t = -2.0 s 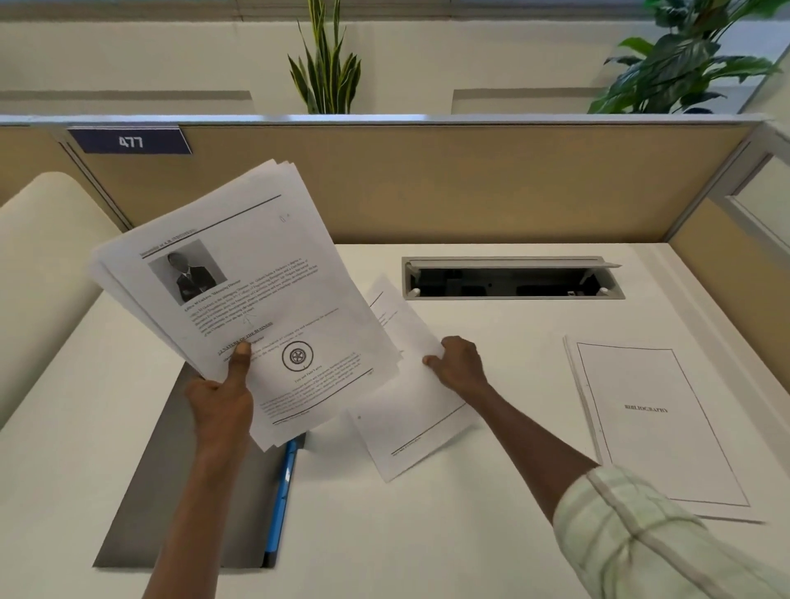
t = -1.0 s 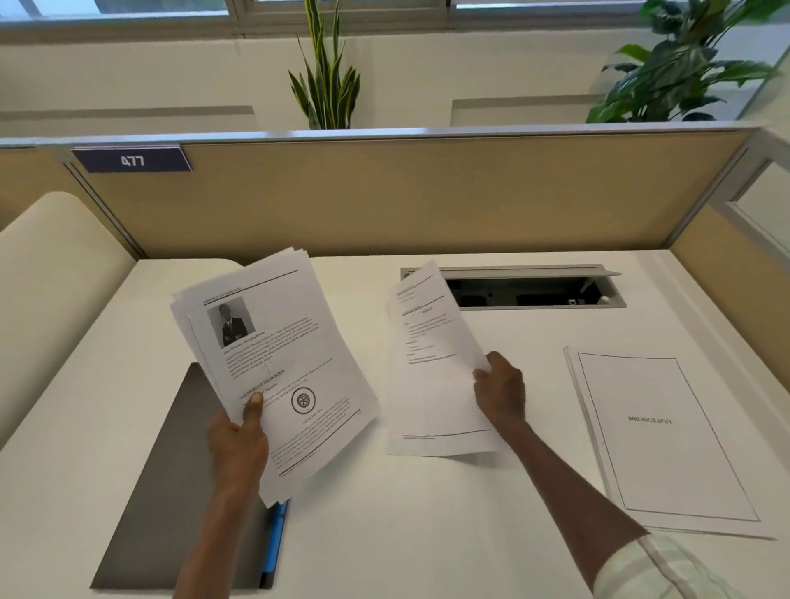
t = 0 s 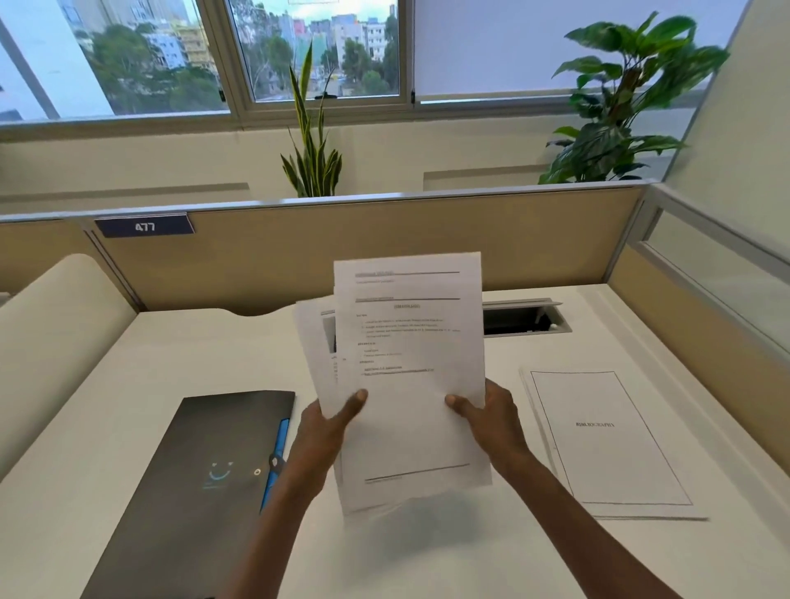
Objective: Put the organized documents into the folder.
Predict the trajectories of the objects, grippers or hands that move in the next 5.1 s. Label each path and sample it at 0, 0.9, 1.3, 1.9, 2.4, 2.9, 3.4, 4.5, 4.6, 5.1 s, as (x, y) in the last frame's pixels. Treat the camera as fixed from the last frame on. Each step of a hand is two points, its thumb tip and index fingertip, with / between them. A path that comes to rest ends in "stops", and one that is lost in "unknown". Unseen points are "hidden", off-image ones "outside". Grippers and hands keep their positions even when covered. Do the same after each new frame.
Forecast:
printed white text sheets: (411, 377) (412, 413) (451, 417) (600, 423) (598, 438) (602, 443) (588, 406) (558, 389) (556, 391) (551, 437)
left hand: (360, 387)/(360, 382) (396, 436)/(379, 413) (439, 445)/(429, 428) (544, 409)/(555, 415) (546, 429)/(546, 428) (554, 432)/(558, 434) (559, 399)/(553, 388) (520, 419)/(512, 412) (519, 426)/(513, 419) (523, 466)/(509, 460)
right hand: (448, 393)/(457, 380) (452, 430)/(454, 412) (499, 441)/(507, 427) (637, 427)/(653, 414) (633, 443)/(656, 428) (628, 436)/(645, 434) (633, 408)/(634, 392) (596, 433)/(600, 416) (594, 440)/(598, 424) (601, 471)/(610, 451)

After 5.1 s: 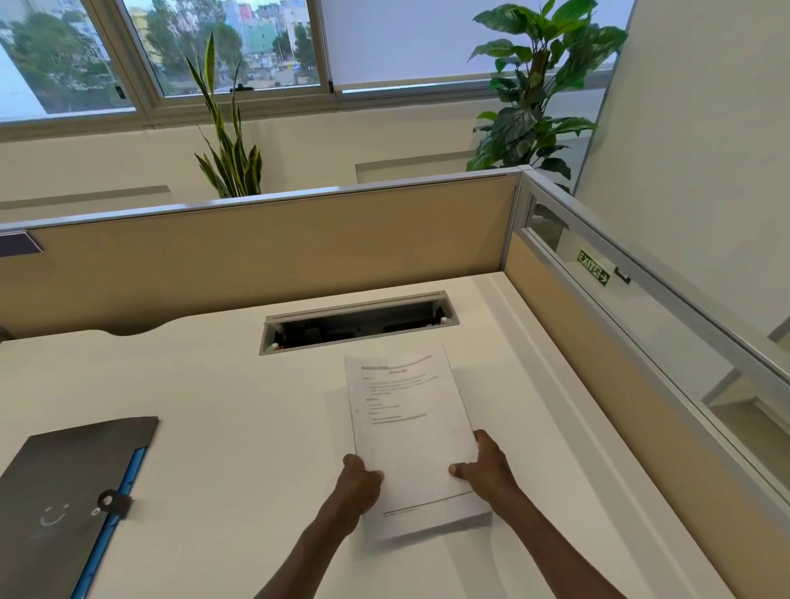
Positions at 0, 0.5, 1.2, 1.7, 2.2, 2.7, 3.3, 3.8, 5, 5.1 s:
black expanding folder with blue dividers: (59, 513) (59, 513) (59, 513) (99, 518) (225, 491) (254, 491) (257, 496) (253, 508) (245, 509) (245, 505)
printed white text sheets: (411, 438) (412, 456) (414, 450) (414, 450) (414, 450) (414, 450) (414, 450) (414, 450) (404, 455) (403, 453)
left hand: (375, 473)/(363, 468) (358, 488)/(349, 492) (97, 506)/(71, 524) (106, 477)/(116, 502) (128, 447)/(136, 447) (150, 477)/(137, 459) (140, 480)/(152, 459) (206, 476)/(207, 481) (190, 473)/(193, 456) (188, 471)/(190, 453)
right hand: (450, 470)/(463, 447) (461, 464)/(475, 455) (383, 468)/(399, 443) (261, 499)/(262, 485) (164, 453)/(166, 470) (213, 444)/(205, 470) (277, 460)/(270, 480) (360, 459)/(369, 441) (446, 437)/(455, 440) (445, 435)/(449, 438)

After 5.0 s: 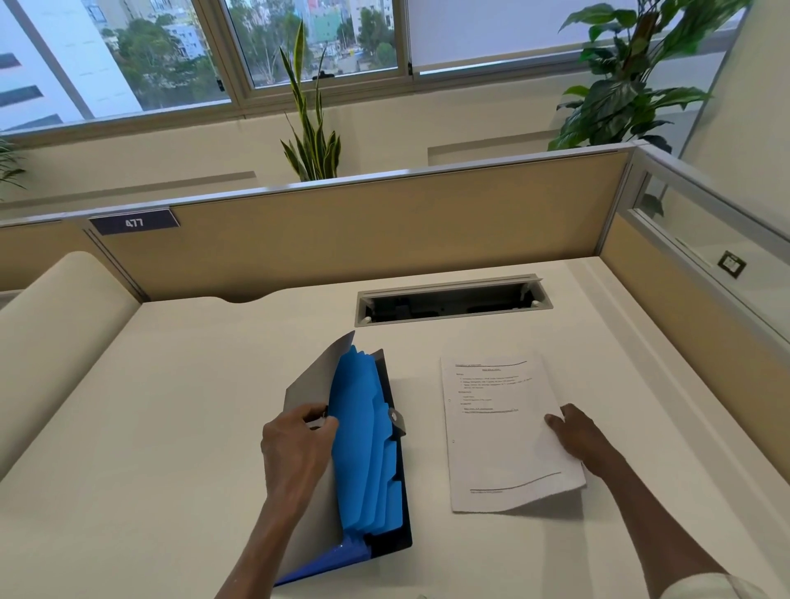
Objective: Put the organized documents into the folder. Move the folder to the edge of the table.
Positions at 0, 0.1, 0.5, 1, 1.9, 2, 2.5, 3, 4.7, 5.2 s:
black expanding folder with blue dividers: (346, 463) (346, 460) (348, 457) (359, 473) (365, 457) (366, 451) (372, 441) (376, 441) (372, 457) (374, 456)
printed white text sheets: (506, 429) (507, 426) (499, 341) (405, 343) (336, 415) (338, 411) (357, 402) (357, 402) hidden hidden
left hand: (328, 419)/(328, 405) (326, 417)/(326, 402) (323, 409)/(322, 397) (331, 399)/(331, 386) (317, 394)/(315, 382) (314, 393)/(312, 382) (330, 386)/(327, 375) (366, 387)/(363, 379) (413, 479)/(406, 448) (347, 492)/(320, 457)
right hand: (549, 416)/(556, 421) (548, 414)/(550, 418) (552, 344)/(549, 342) (451, 330)/(450, 321) (342, 381)/(360, 392) (360, 378)/(369, 379) (403, 391)/(398, 368) (433, 381)/(434, 402) unknown

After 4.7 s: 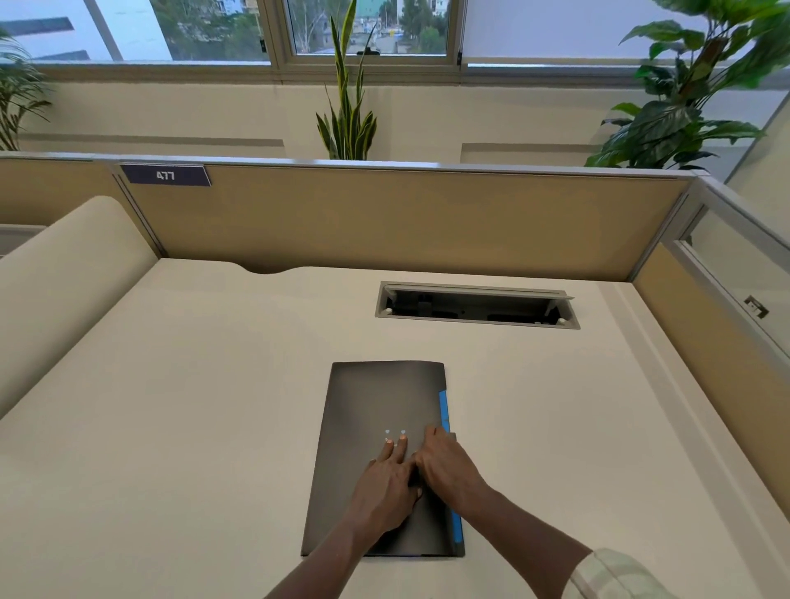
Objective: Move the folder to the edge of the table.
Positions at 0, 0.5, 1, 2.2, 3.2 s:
black expanding folder with blue dividers: (385, 455) (388, 454) (369, 451) (323, 315) (322, 306)
left hand: (423, 483)/(418, 450) (355, 485)/(331, 445) (317, 481)/(306, 462) (285, 331)/(280, 321) (285, 318)/(277, 311)

